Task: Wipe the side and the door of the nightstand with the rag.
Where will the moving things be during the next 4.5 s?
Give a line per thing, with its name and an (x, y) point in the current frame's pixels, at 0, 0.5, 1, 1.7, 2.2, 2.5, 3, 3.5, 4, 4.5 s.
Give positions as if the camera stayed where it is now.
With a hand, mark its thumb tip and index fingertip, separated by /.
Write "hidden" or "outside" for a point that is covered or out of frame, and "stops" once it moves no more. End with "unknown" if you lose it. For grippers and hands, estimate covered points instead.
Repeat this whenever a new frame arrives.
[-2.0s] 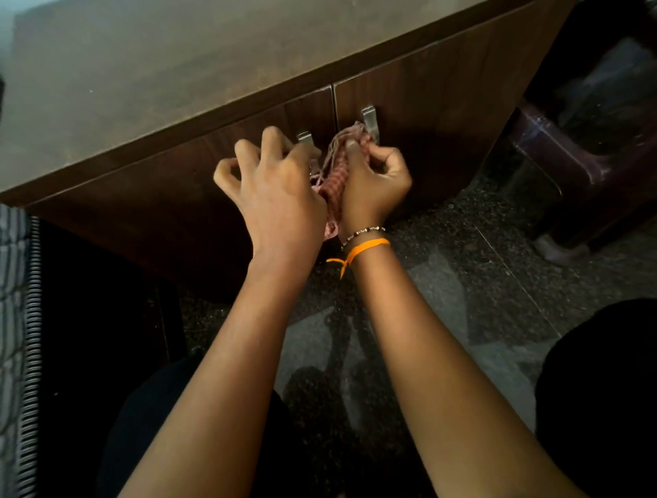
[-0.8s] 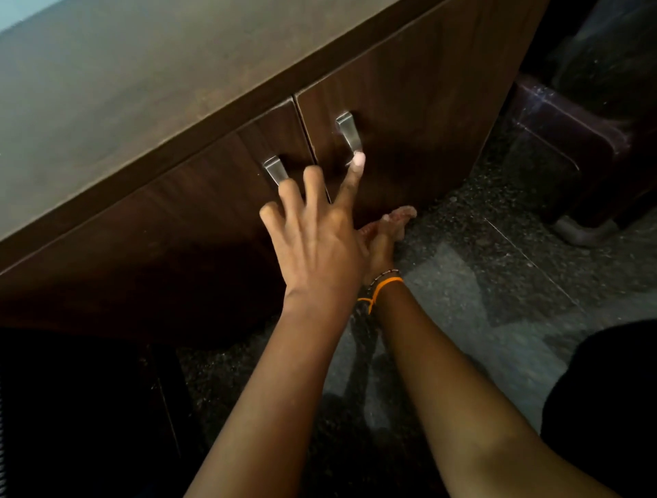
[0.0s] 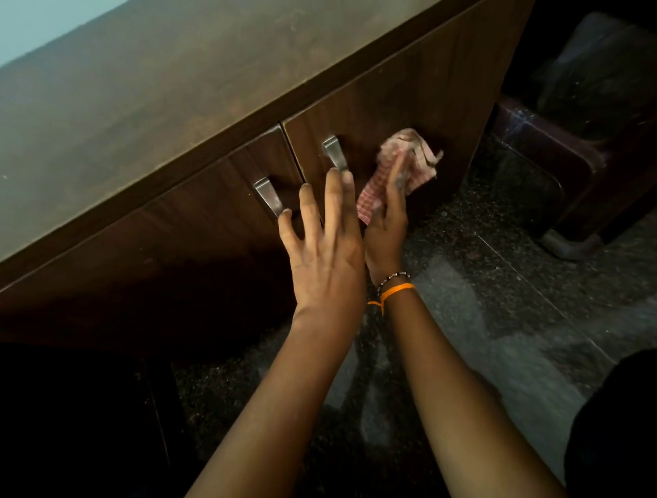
red checkered rag: (395, 169) (392, 226) (409, 143) (424, 106) (448, 73) (429, 61) (455, 59) (475, 44) (485, 61) (484, 62)
left hand: (344, 248)/(337, 177) (335, 257)/(331, 180) (325, 257)/(332, 178) (336, 238)/(329, 178) (335, 208)/(337, 193) (401, 131)/(387, 55) (408, 126)/(401, 18) (400, 157)/(390, 30) (412, 153)/(393, 29) (423, 136)/(410, 7)
right hand: (375, 207)/(397, 169) (409, 224)/(416, 199) (410, 165)/(423, 126) (427, 108)/(447, 70) (453, 79)/(473, 31) (427, 71)/(435, 35) (478, 29)/outside (512, 7)/outside (521, 32)/(538, 11) (503, 59)/(538, 19)

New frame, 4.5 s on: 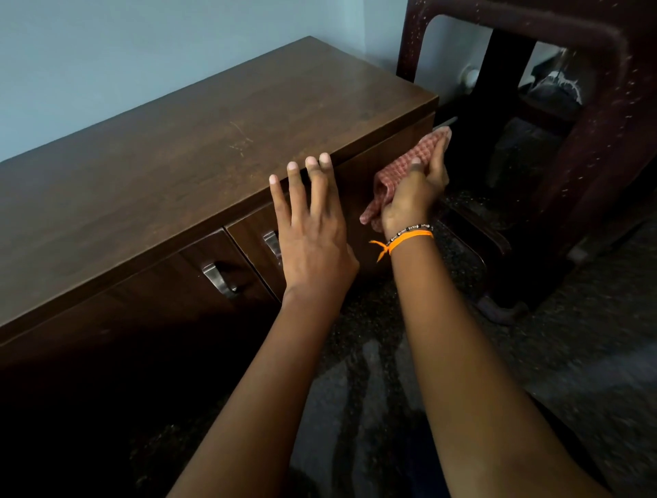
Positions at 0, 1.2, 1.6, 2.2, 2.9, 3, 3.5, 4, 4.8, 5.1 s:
red checkered rag: (402, 169) (406, 236) (367, 271) (310, 322) (359, 233) (368, 255) (343, 283) (289, 206) (405, 204) (351, 252)
left hand: (342, 233)/(321, 152) (283, 315)/(274, 259) unknown
right hand: (415, 170)/(439, 143) (425, 211)/(407, 215) unknown

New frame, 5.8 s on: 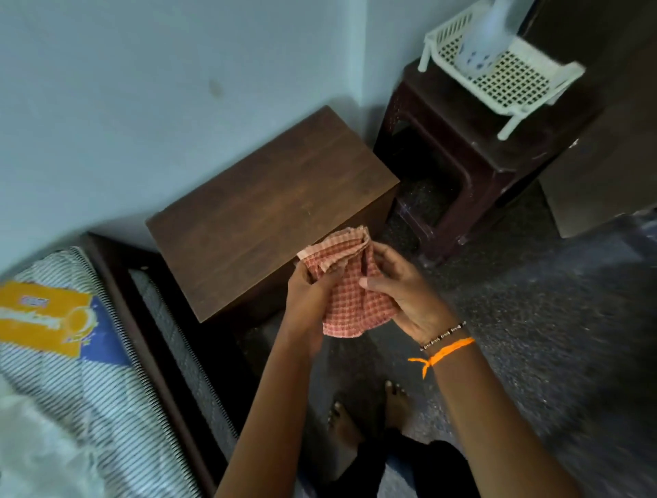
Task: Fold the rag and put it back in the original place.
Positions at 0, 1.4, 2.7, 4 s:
red checkered rag: (347, 283) (567, 230) (469, 54) (521, 65)
left hand: (343, 263)/(338, 251) (488, 235)/(490, 213) (443, 73)/(426, 55) (517, 76)/(509, 74)
right hand: (358, 282)/(355, 247) (621, 114)/(630, 77) (501, 40)/outside (549, 62)/(534, 62)

